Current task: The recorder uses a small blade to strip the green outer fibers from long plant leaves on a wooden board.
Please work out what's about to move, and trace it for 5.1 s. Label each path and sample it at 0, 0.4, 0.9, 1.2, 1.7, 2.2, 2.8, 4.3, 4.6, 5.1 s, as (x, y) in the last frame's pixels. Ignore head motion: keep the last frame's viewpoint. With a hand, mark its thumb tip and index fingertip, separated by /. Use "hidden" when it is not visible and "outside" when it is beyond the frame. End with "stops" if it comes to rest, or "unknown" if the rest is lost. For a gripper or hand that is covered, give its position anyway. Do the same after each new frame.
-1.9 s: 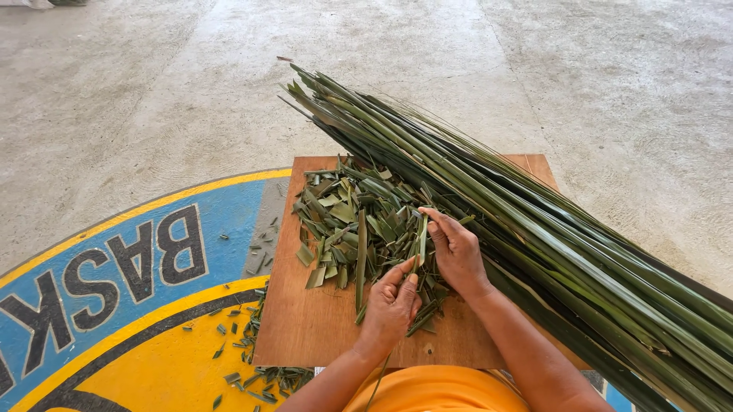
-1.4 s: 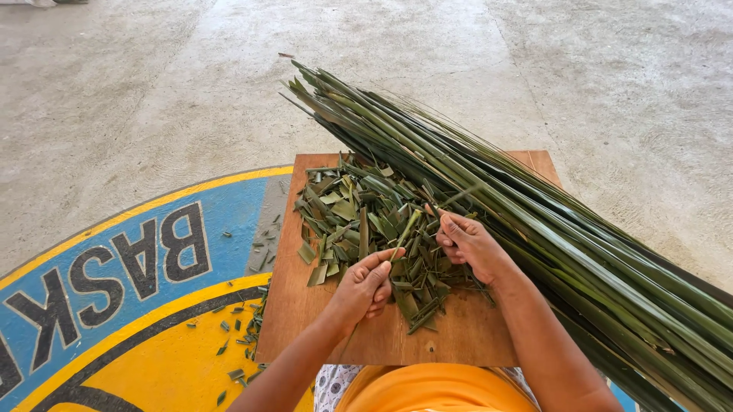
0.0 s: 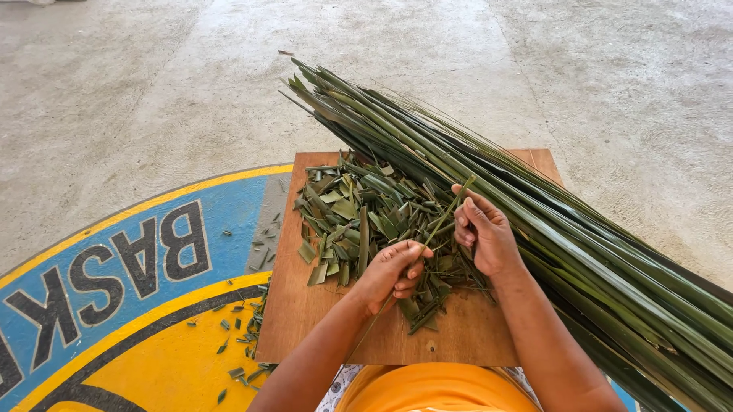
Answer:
small dark blade: hidden (420, 221) (468, 190) (412, 232) (416, 228) (456, 204) (440, 207) (431, 229) (421, 217) (468, 209)
thin stripped leaf midrib: (417, 254) (409, 250) (417, 259) (408, 252) (410, 253) (416, 259) (418, 266) (402, 263) (406, 268) (403, 261)
right hand: (465, 205)/(451, 193) (431, 235)/(424, 215) (472, 202)/(467, 190) (425, 240)/(415, 223) (432, 232)/(420, 218) (454, 214)/(453, 191) (450, 216)/(446, 204) (436, 232)/(438, 196) (428, 232)/(425, 208) (453, 218)/(448, 215)

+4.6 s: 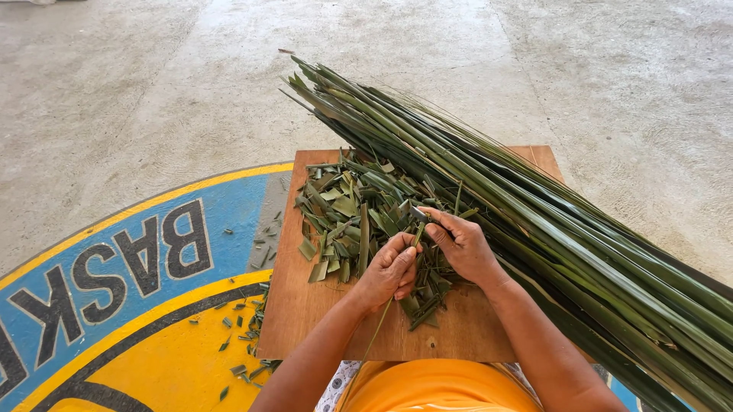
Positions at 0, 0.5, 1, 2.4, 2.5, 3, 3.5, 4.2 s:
small dark blade: (419, 214) (466, 206) (437, 249) outside outside (726, 251) (536, 247) (585, 191)
thin stripped leaf midrib: (404, 265) (402, 259) (405, 264) (575, 181) (587, 203) hidden hidden hidden
long green palm leaf: hidden hidden hidden hidden hidden hidden (542, 233) (553, 184)
left hand: (413, 247)/(418, 251) (407, 243)/(417, 249) (406, 259)/(406, 276) (282, 262)/(284, 271) (286, 263)/(288, 270) (299, 270)/(297, 272) (434, 345)/(436, 324) (426, 318)/(438, 299)
right hand: (426, 229)/(423, 205) (451, 215)/(446, 212) (450, 238)/(439, 232) (718, 261)/(708, 263) (717, 264)/(707, 265) (701, 257)/(703, 260) (546, 258)/(542, 213) (571, 201)/(572, 197)

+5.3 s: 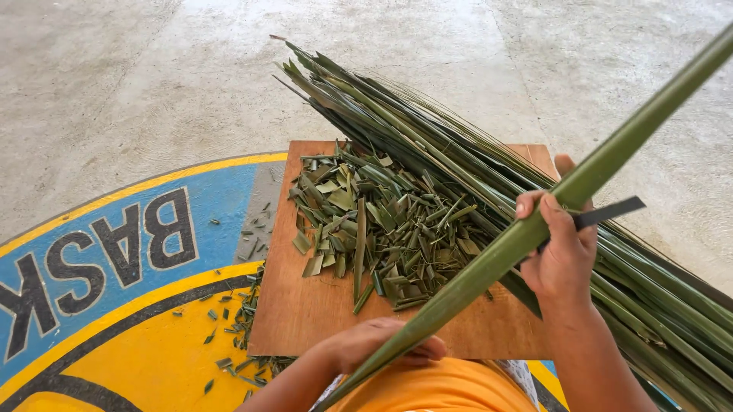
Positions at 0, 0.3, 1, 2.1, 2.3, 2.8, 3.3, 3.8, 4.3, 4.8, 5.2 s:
small dark blade: (598, 215) (603, 231) (416, 281) (439, 249) (444, 237) (452, 230) (457, 218) (465, 213) (477, 197) (473, 197) (427, 230)
long green palm leaf: (535, 227) (549, 235) (413, 265) (398, 263) (397, 255) (396, 256) (402, 247) (398, 251) (409, 253) (406, 256) (390, 242)
left hand: (407, 313)/(434, 329) (440, 292)/(457, 295) (429, 181)/(426, 179) (400, 263)/(402, 256) (397, 253)/(397, 260) (402, 256)/(401, 252) (405, 243)/(405, 237) (413, 249)/(411, 244) (421, 251)/(421, 255) (409, 252)/(418, 255) (403, 227)/(402, 229)
right hand: (544, 200)/(551, 159) (554, 218)/(555, 184) (389, 280)/(399, 247) (420, 255)/(427, 207) (411, 256)/(411, 214) (414, 243)/(413, 211) (427, 225)/(416, 213) (429, 216)/(424, 203) (446, 194)/(449, 169) (447, 194)/(443, 170) (434, 218)/(417, 214)

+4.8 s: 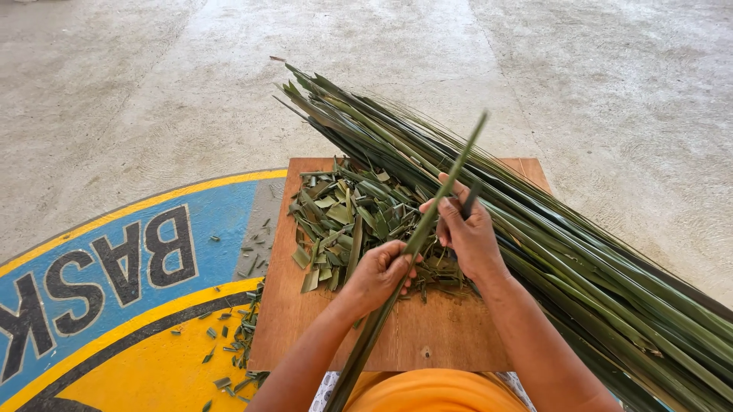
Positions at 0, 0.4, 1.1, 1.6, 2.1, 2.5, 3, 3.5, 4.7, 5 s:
small dark blade: (470, 203) (426, 235) (417, 229) (419, 235) (415, 234) (419, 236) (411, 238) (415, 237) (425, 232) (409, 232)
long green palm leaf: (405, 261) (389, 248) (392, 249) (394, 250) (391, 249) (386, 244) (388, 245) (387, 248) (383, 240) (390, 243)
left hand: (409, 258)/(418, 261) (402, 232)/(401, 235) (402, 236)/(408, 237) (405, 239)/(410, 240) (402, 237)/(404, 243) (398, 232)/(400, 237) (396, 232)/(398, 238) (398, 236)/(399, 241) (389, 231)/(396, 238) (397, 237)/(402, 242)
right hand: (444, 200)/(439, 176) (432, 223)/(416, 220) (425, 238)/(416, 214) (426, 239)/(411, 217) (425, 239)/(403, 224) (426, 238)/(407, 222) (417, 244)/(405, 226) (416, 246)/(413, 216) (437, 244)/(431, 214) (418, 246)/(413, 223)

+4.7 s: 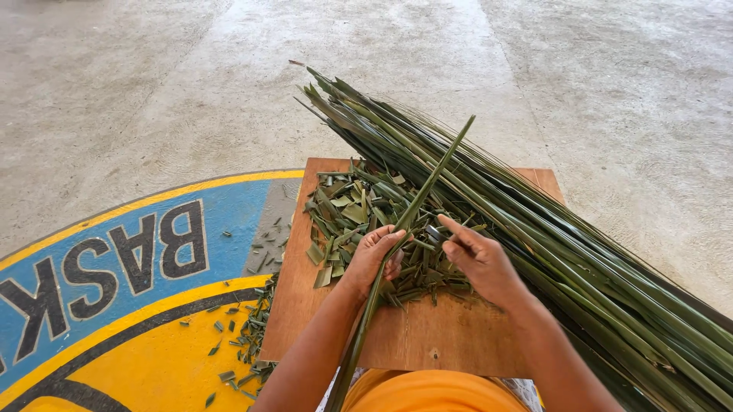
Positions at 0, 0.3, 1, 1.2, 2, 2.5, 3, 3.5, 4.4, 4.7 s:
small dark blade: (436, 235) (421, 234) (490, 219) (516, 155) (472, 231) (476, 210) (463, 218) (451, 233) (441, 253) (442, 262)
long green palm leaf: (394, 240) (401, 244) (410, 255) (407, 253) (385, 240) (420, 253) (419, 260) (414, 255) stops
left hand: (401, 232)/(407, 239) (408, 238)/(414, 243) (420, 251)/(421, 260) (414, 250)/(416, 256) (394, 230)/(399, 224) (423, 259)/(430, 230) (428, 256)/(433, 239) (423, 242)/(424, 231) (415, 236)/(417, 240) (419, 239)/(422, 241)
right hand: (448, 247)/(443, 217) (428, 248)/(424, 226) (493, 192)/(491, 176) (515, 158)/(514, 142) (453, 240)/(451, 225) (450, 210)/(449, 211) (442, 219)/(433, 215) (428, 240)/(424, 241) (445, 241)/(423, 232) (439, 247)/(426, 234)

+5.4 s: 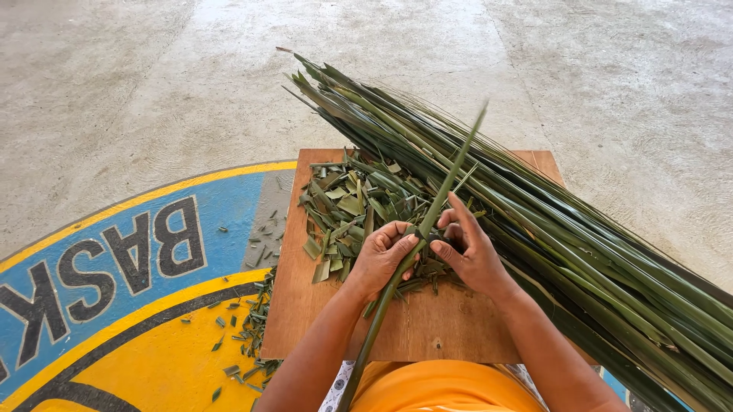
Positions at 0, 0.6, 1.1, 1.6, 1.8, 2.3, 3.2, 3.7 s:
small dark blade: (441, 239) (617, 160) (449, 259) (434, 229) (422, 227) (481, 202) (470, 219) (467, 219)
left hand: (414, 236)/(418, 235) (405, 234)/(409, 234) (397, 226)/(399, 227) (415, 240)/(417, 236) (413, 235)/(417, 237) (418, 243)/(422, 242) stops
right hand: (433, 246)/(436, 205) (651, 145)/(628, 136) (452, 265)/(444, 219) (440, 222)/(424, 207) (427, 239)/(421, 213) (475, 202)/(470, 186) (439, 225)/(437, 226) (449, 218)/(434, 207)

